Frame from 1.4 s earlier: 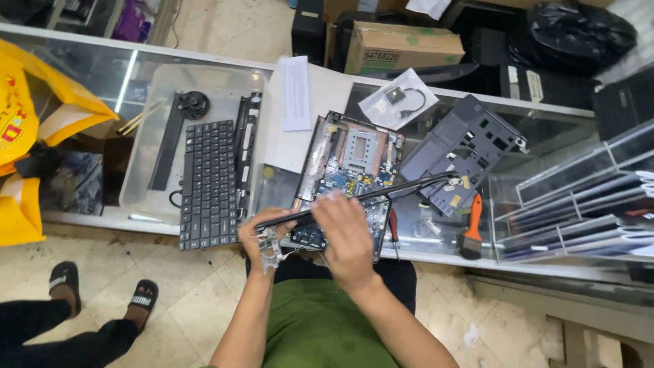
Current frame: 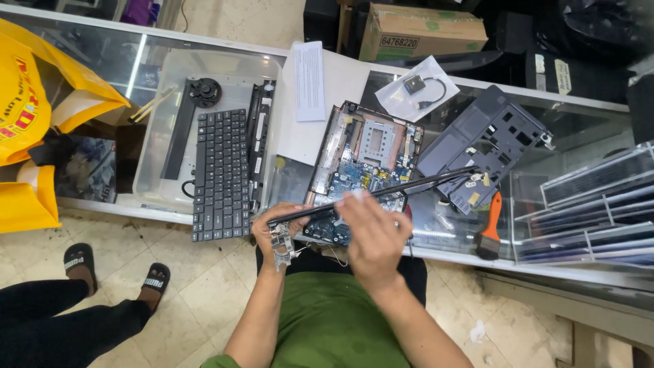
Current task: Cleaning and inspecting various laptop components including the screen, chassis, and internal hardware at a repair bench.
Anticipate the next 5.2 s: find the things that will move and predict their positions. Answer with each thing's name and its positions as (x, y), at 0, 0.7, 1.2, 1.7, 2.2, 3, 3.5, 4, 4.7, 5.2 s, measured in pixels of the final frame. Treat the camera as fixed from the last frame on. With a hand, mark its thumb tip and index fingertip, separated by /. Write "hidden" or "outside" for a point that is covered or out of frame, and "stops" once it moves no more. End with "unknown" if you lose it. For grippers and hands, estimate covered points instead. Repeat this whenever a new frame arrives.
black laptop screen panel with metal hinges: (376, 194) (362, 202) (367, 199) (364, 201) (366, 200) (369, 199) (393, 191) (340, 205) (375, 193) (381, 189)
small white tissue wad: (358, 194) (454, 169) (445, 169) (437, 170) (394, 177) (394, 177) (321, 191) (368, 185) (436, 176) (308, 197)
left hand: (314, 215)/(305, 210) (310, 211)/(304, 205) (307, 210)/(301, 202) (305, 212)/(298, 204) (305, 209)/(297, 202) (300, 210)/(299, 203) (310, 206)/(301, 199) (308, 216)/(299, 206) (314, 215)/(306, 206) (309, 205)/(304, 204)
right hand: (362, 214)/(340, 204) (453, 187)/(435, 176) (393, 201)/(373, 188) (429, 191)/(417, 176) (397, 195)/(378, 187) (389, 198)/(376, 184) (329, 202)/(311, 197) unknown

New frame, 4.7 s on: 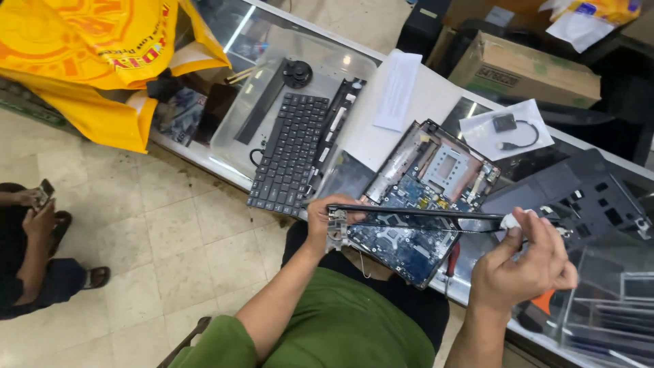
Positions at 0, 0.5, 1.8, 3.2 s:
black laptop screen panel with metal hinges: (434, 218) (441, 216) (421, 214) (497, 234)
small white tissue wad: (510, 221) (369, 198) (537, 272) (587, 250)
left hand: (365, 218)/(360, 207) (362, 207)/(357, 205) (356, 206)/(347, 199) (466, 258)/(453, 182)
right hand: (523, 227)/(523, 214) (368, 213)/(355, 202) (537, 280)/(555, 280) (571, 238)/(571, 228)

